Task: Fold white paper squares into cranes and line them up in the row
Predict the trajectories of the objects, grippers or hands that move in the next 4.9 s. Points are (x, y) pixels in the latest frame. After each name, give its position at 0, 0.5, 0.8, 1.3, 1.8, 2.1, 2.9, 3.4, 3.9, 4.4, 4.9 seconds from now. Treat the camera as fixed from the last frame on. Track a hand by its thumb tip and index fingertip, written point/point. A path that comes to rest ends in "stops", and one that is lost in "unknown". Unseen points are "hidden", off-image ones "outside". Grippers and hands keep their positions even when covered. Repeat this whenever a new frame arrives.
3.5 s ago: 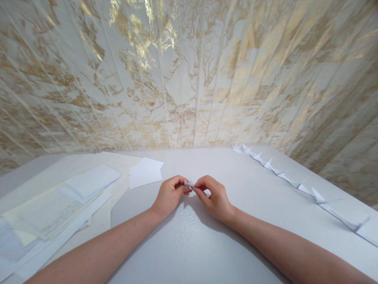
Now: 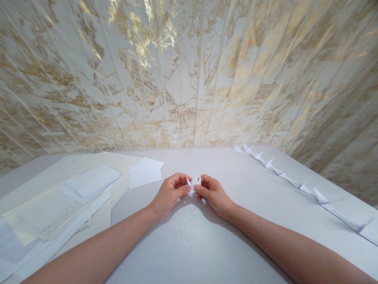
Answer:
left hand: (194, 187)/(192, 184) (190, 188)/(192, 183) (189, 185)/(191, 184) (185, 185)/(188, 190) (186, 187)/(188, 191) (189, 189)/(189, 190) (189, 189)/(186, 189) (190, 188)/(187, 194) (189, 187)/(187, 191) (191, 188)/(188, 192) (187, 189)/(185, 193)
right hand: (193, 186)/(199, 190) (195, 187)/(198, 190) (194, 187)/(197, 190) (190, 193)/(195, 198) (191, 193)/(195, 195) (191, 190)/(197, 195) (190, 193)/(197, 199) (190, 194)/(196, 197) (191, 190)/(195, 193) stops

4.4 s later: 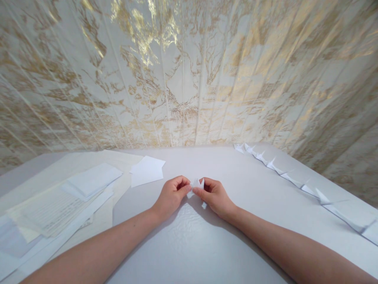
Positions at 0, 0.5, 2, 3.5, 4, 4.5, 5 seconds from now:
left hand: (192, 187)/(189, 191) (188, 188)/(186, 192) (193, 187)/(187, 181) (193, 194)/(191, 183) (195, 188)/(191, 192) stops

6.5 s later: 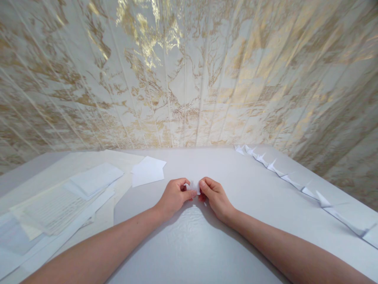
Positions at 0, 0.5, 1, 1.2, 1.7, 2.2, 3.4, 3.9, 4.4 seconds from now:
small white paper crane: (194, 187) (193, 187) (192, 186) (193, 187) (192, 191) (191, 188) (194, 198) (192, 202) (195, 200)
left hand: (198, 193)/(192, 193) (197, 192)/(191, 192) (196, 189)/(189, 188) (197, 191)/(190, 190) (194, 182)/(190, 192) (195, 186)/(189, 184) (191, 199)/(193, 199) (190, 199)/(192, 203) (189, 204)/(198, 194)
right hand: (198, 181)/(200, 193) (196, 187)/(200, 190) (193, 192)/(198, 196) (197, 193)/(199, 197) (198, 195)/(199, 199) (196, 191)/(198, 191) (199, 194)/(195, 186) (197, 185)/(201, 187) (203, 188)/(204, 193)

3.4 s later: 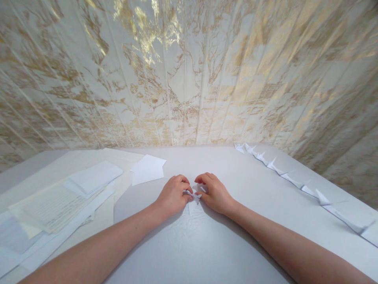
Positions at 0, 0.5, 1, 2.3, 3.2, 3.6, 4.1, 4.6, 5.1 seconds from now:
right hand: (198, 192)/(195, 184) (197, 184)/(201, 186) (203, 186)/(204, 192) (200, 200)/(208, 206) (198, 198)/(198, 200) (198, 198)/(198, 201) (198, 198)/(198, 201) (197, 192)/(202, 204) (196, 196)/(197, 203)

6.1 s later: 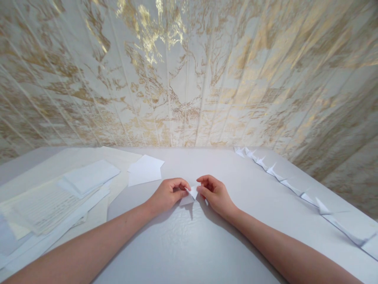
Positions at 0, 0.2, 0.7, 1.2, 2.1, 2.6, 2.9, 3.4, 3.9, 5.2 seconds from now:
small white paper crane: (191, 194) (193, 194) (191, 188) (241, 159) (243, 160) (244, 159) (246, 158) (249, 157) (244, 158) (247, 160)
right hand: (197, 187)/(197, 183) (200, 185)/(197, 184) (197, 190)/(194, 189) (249, 162)/(242, 160) (239, 163)/(241, 164) (248, 163)/(245, 164) (250, 162)/(246, 162) (252, 163)/(248, 165) (245, 165)/(241, 165) (248, 158)/(245, 159)

